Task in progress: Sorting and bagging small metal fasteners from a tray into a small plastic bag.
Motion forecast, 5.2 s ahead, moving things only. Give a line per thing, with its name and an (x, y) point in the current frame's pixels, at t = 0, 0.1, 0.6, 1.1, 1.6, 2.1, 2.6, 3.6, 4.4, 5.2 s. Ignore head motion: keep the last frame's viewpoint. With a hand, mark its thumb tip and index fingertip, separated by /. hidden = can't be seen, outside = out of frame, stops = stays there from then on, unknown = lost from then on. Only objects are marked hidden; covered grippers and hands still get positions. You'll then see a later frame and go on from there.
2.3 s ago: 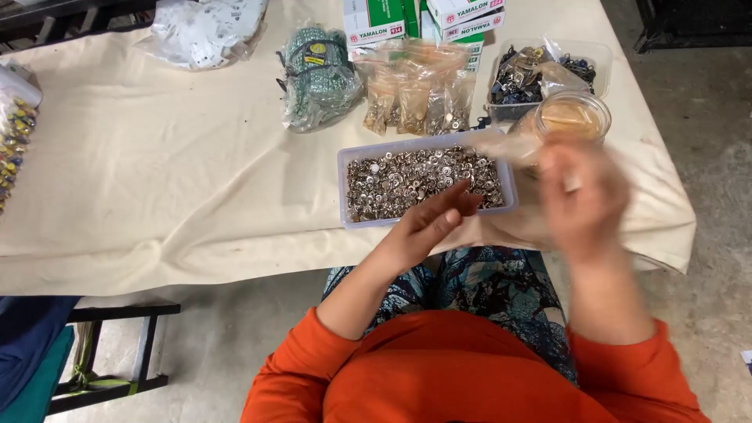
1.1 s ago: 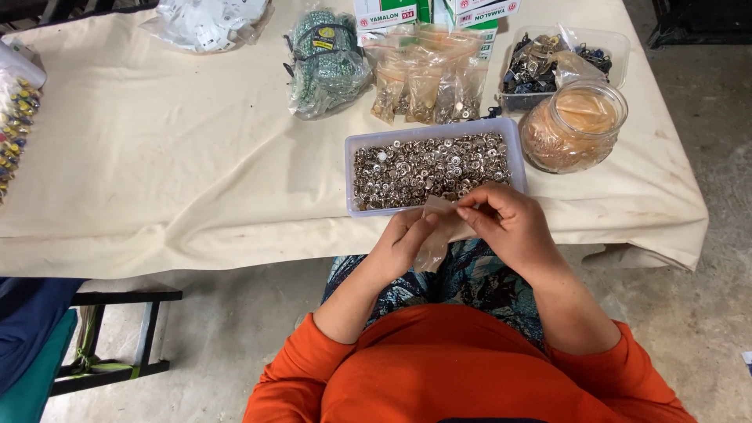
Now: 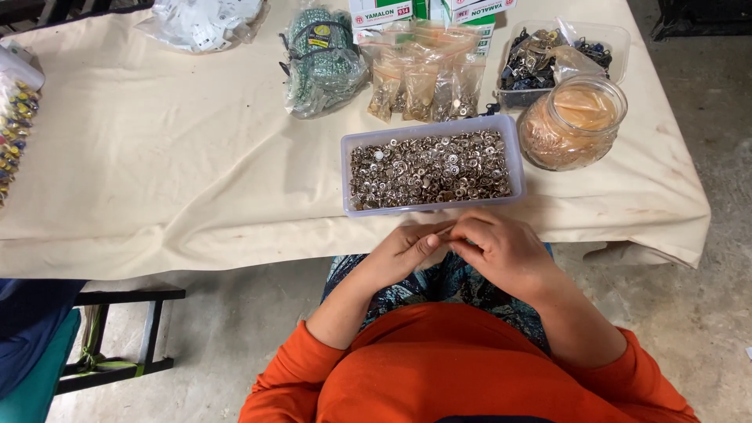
small clear plastic bag: (432, 254) (425, 270) (422, 270) (413, 254) (372, 253) (347, 205) (380, 155) (407, 156) (402, 156) (411, 156)
left hand: (437, 236)/(455, 230) (437, 239)/(455, 237) (440, 285)/(463, 249) (419, 270)/(436, 240) (385, 248)/(401, 234) (343, 203)/(350, 171) (382, 152)/(368, 117) (417, 166)/(406, 129) (413, 164)/(400, 128) (418, 169)/(405, 133)
right hand: (456, 239)/(449, 233) (448, 246)/(440, 243) (442, 278)/(439, 287) (439, 227)/(424, 232) (388, 239)/(379, 246) (395, 162)/(386, 165) (466, 165)/(457, 166) (448, 140)/(440, 138) (445, 175)/(440, 174) (431, 148)/(432, 139)

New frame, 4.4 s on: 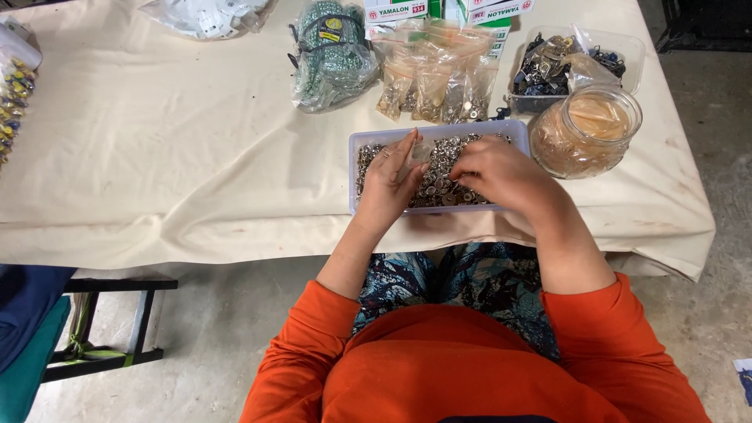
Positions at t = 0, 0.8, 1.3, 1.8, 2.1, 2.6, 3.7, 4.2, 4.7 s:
right hand: (459, 180)/(453, 178) (449, 151)/(449, 142) (456, 141)/(451, 132) (469, 164)/(466, 163) (472, 151)/(467, 147) (441, 150)/(438, 155) (435, 147)/(425, 139) (466, 179)/(465, 168) (469, 159)/(459, 144)

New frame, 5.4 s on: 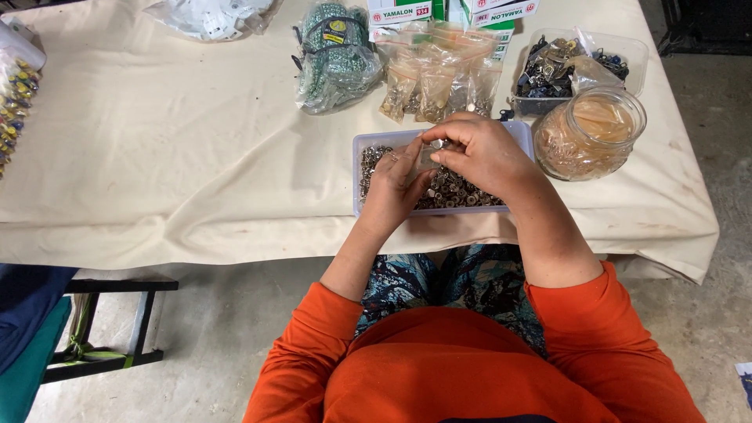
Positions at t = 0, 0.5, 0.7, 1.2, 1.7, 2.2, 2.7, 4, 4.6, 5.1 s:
right hand: (439, 152)/(429, 138) (438, 149)/(425, 136) (435, 154)/(423, 143) (457, 196)/(451, 183) (466, 152)/(460, 144) (468, 154)/(459, 147) (462, 161)/(454, 152) (457, 152)/(450, 144) (472, 148)/(466, 141) (445, 136)/(435, 130)

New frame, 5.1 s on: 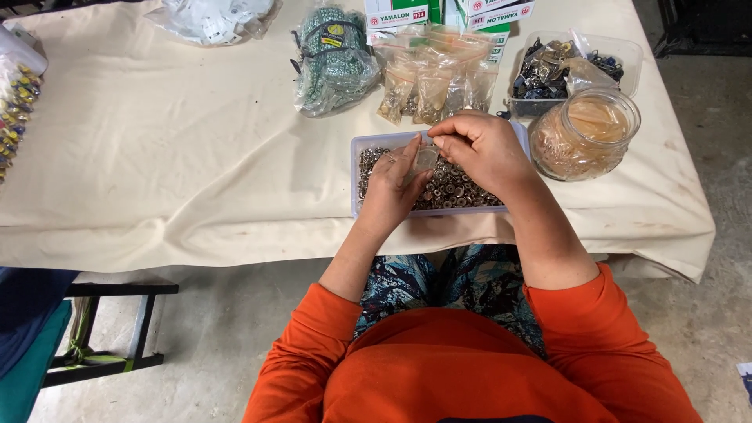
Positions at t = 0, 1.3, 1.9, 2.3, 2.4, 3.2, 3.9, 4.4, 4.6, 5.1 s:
right hand: (440, 137)/(430, 132) (475, 150)/(470, 146) (438, 143)/(430, 139) (430, 141)/(418, 138) (432, 141)/(421, 137) (462, 164)/(454, 153) (438, 149)/(431, 139) (431, 145)/(420, 141) (464, 154)/(452, 146) (456, 158)/(444, 150)

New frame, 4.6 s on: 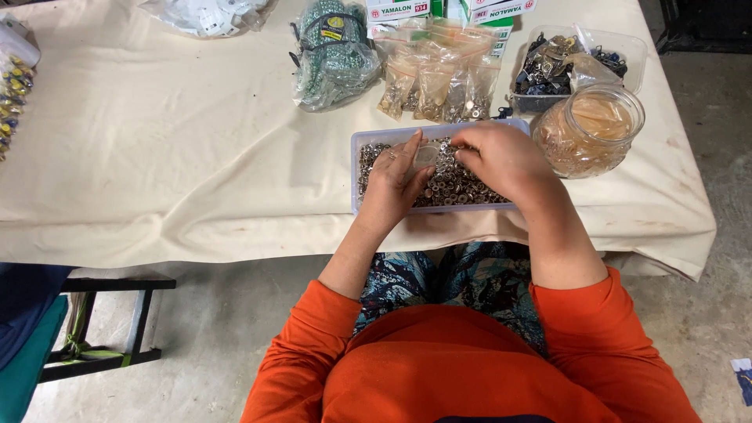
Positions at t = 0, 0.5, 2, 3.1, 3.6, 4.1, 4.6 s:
right hand: (466, 150)/(455, 142) (458, 154)/(446, 146) (428, 141)/(418, 136) (445, 131)/(434, 129) (451, 166)/(444, 164) (461, 139)/(455, 130) (430, 141)/(420, 136)

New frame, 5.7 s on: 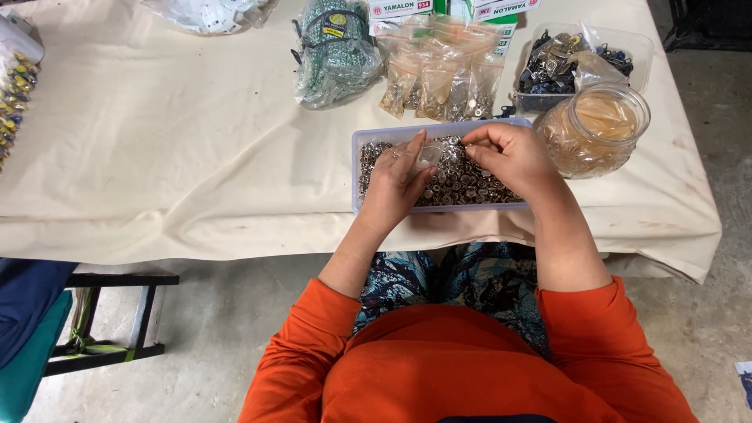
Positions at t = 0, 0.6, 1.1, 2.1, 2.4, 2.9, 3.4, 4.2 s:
right hand: (470, 152)/(462, 143) (453, 142)/(444, 136) (464, 167)/(457, 154) (458, 145)/(450, 140) (459, 185)/(456, 167) (486, 149)/(477, 142) (465, 144)/(455, 137) (458, 140)/(447, 137)

